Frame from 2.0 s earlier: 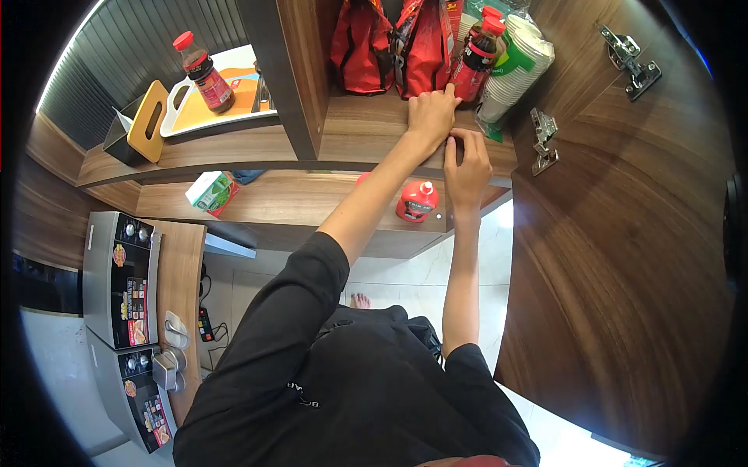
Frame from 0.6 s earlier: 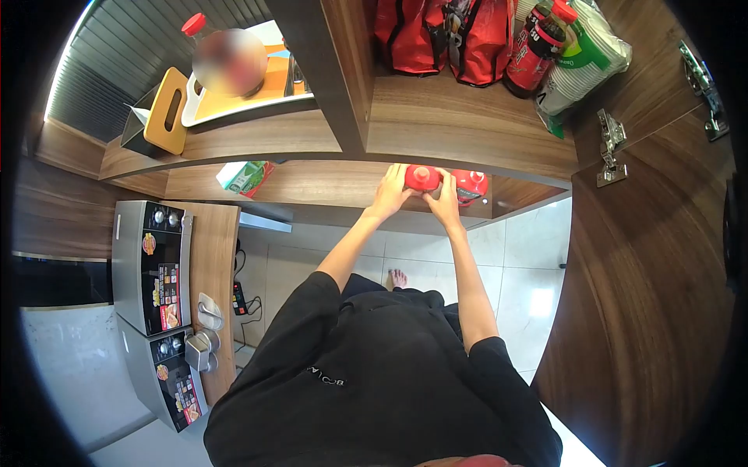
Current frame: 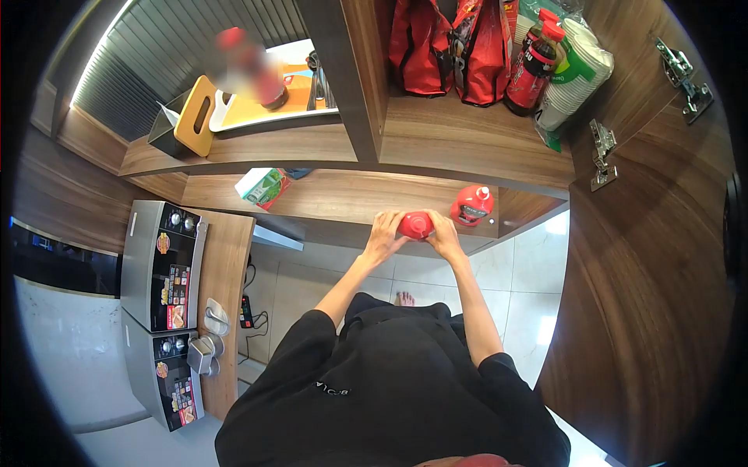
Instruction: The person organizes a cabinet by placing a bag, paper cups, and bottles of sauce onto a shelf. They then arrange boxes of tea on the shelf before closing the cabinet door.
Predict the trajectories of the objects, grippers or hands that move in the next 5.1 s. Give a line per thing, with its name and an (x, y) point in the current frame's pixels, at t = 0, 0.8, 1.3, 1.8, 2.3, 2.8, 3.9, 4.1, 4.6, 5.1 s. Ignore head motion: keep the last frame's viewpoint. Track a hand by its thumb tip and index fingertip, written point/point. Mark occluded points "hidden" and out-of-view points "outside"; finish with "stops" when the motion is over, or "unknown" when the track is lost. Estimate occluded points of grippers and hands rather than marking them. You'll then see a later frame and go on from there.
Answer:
large red Chin-Su chili sauce bottle: (415, 225) (439, 235) (462, 121) (457, 107) (421, 59) (420, 66) stops
large red Chin-Su chili sauce bottle: (472, 205) (472, 205) (472, 205) (472, 205) (472, 205) (472, 205) (463, 223) (455, 234) (451, 267) (510, 188)
left hand: (409, 239)/(405, 212) (445, 259)/(422, 196) (466, 111)/(422, 62) (441, 131)/(407, 82) (435, 145)/(426, 124) (431, 184)/(424, 159) (451, 234)/(454, 211) (443, 244)/(447, 220) (446, 284)/(442, 251) (509, 211)/(483, 147)
right hand: (425, 238)/(423, 212) (439, 258)/(460, 212) (476, 112)/(488, 75) (446, 152)/(482, 121) (420, 96)/(447, 92) (432, 171)/(434, 166) (457, 240)/(472, 216) (450, 249)/(464, 225) (447, 287)/(465, 253) (488, 212)/(542, 154)

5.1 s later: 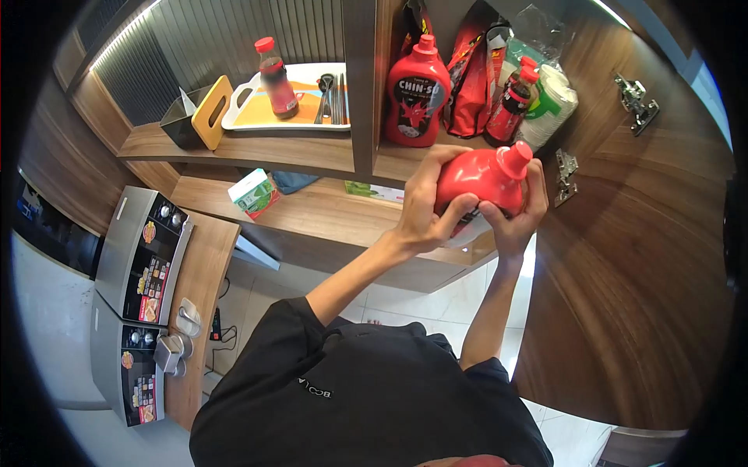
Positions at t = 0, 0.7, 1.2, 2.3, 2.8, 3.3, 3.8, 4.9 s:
large red Chin-Su chili sauce bottle: (482, 187) (484, 151) (486, 134) (478, 111) stops
red Cozy tea box: (264, 204) (264, 204) (264, 204) (264, 204) (264, 204) (264, 204) (264, 204) (245, 206)
left hand: (480, 199)/(462, 153) (481, 142)/(465, 112) (470, 160)/(456, 113) (450, 194)/(448, 163) (373, 284)/(367, 273) (276, 386)/(262, 380) (257, 343)/(254, 343) (238, 251)/(237, 251)
right hand: (464, 202)/(507, 162) (471, 174)/(500, 148) (475, 171)/(499, 164) (461, 182)/(465, 170) (441, 246)/(439, 240) (383, 302)/(387, 293) (268, 280)/(268, 270) (244, 195)/(235, 181)

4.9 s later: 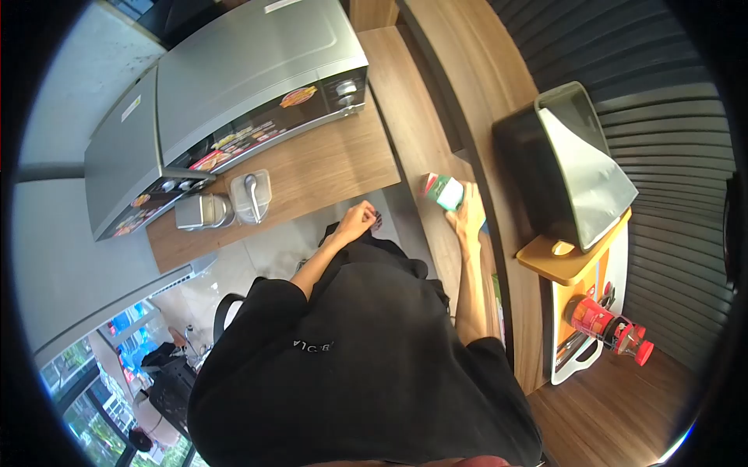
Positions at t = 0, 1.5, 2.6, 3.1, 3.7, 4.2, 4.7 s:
red Cozy tea box: (429, 186) (356, 243) (507, 452) (534, 429) stops
green Cozy tea box: (448, 193) (377, 283) (422, 423) (429, 422) outside (531, 452) (527, 452)
left hand: (374, 219)/(372, 212) (346, 260)/(351, 241) (491, 458)/outside (522, 438)/(536, 449) (523, 434)/(538, 445) (520, 432)/(536, 444) (516, 431)/(533, 444)
right hand: (448, 208)/(459, 183) (363, 291)/(378, 265) (411, 425)/(433, 435) (421, 426)/(440, 433) outside outside/(546, 463) (518, 457)/(542, 462)

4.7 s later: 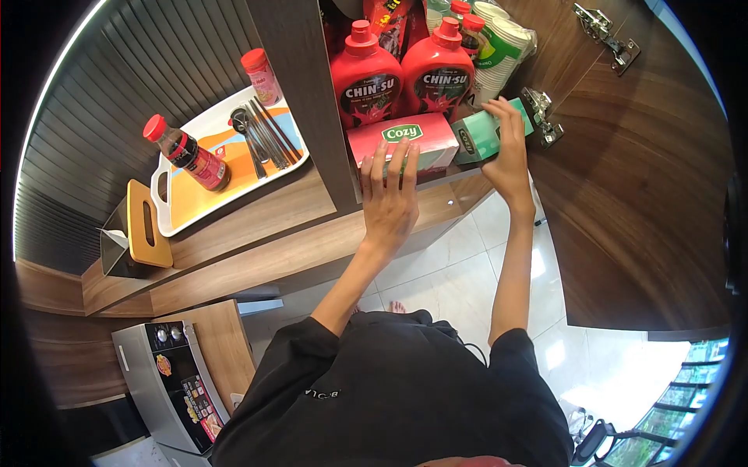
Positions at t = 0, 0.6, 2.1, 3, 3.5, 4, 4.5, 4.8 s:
wooden cabinet door: (643, 198) (643, 198) (643, 198) (653, 194) (653, 202) (640, 189) (588, 127) (611, 143)
left hand: (411, 180)/(415, 147) (410, 176)/(417, 146) (555, 321)/(562, 316) (607, 344)/(619, 320) (577, 358)/(592, 327) (539, 353)/(532, 343) (448, 319)/(436, 312) (444, 313)/(445, 308)
right hand: (491, 149)/(485, 102) (449, 155)/(461, 116) (656, 258)/(653, 248) (665, 253)/(662, 238) (682, 243)/(679, 216) (706, 218)/(696, 173) unknown

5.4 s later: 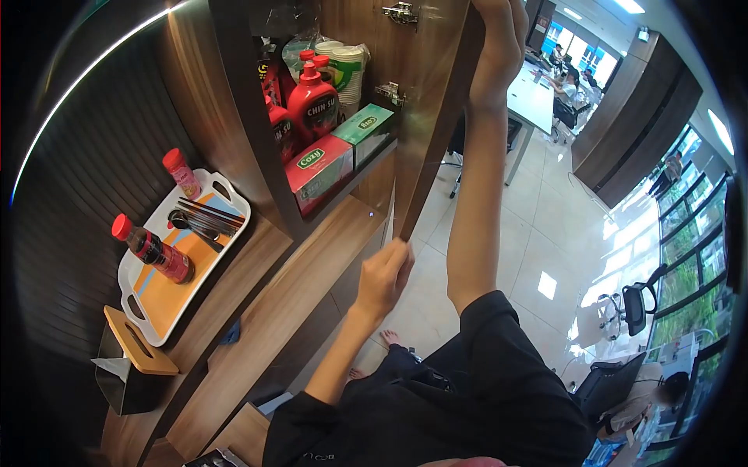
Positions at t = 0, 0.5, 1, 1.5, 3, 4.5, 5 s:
wooden cabinet door: (438, 105) (405, 111) (384, 113) (407, 118) (348, 108) (339, 96) (345, 91)
left hand: (413, 248)/(400, 259) (340, 356)/(332, 359) (326, 396)/(321, 398) (325, 365)/(321, 366) (334, 399)/(328, 401) stops

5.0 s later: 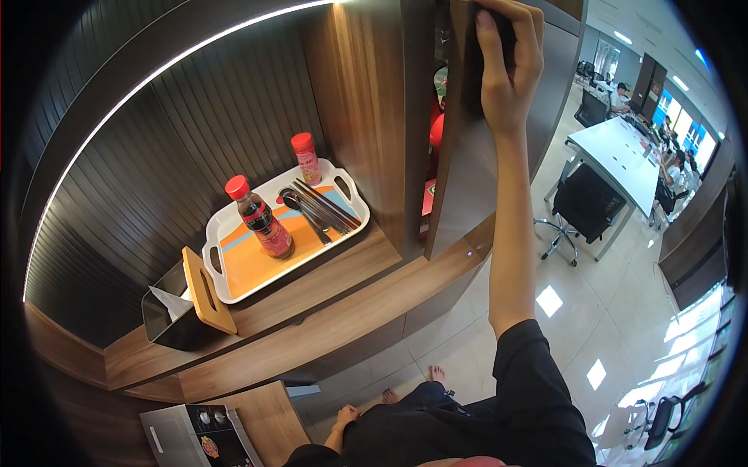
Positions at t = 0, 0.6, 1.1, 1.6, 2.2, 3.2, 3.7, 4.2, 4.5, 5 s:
wooden cabinet door: (491, 134) (482, 130) (481, 136) (478, 140) (478, 147) (471, 140) (465, 137) (464, 128) (493, 108) (493, 108)
left hand: (361, 411)/(356, 410) (360, 414)/(356, 413) (361, 412)/(355, 412) (360, 415)/(355, 414) (359, 417)/(354, 416) (360, 413)/(355, 413) (362, 415)/(356, 414) (367, 400)/(363, 399) (430, 336)/(423, 335) (494, 217)/(486, 206)
right hand: (489, 14)/(479, 3) (485, 12)/(473, 1) (490, 14)/(471, 0) (493, 17)/(472, 0) (493, 18)/(473, 1) (487, 18)/(465, 0) (490, 18)/outside (492, 37)/(512, 39) (494, 134)/(498, 146) (470, 202)/(481, 206)

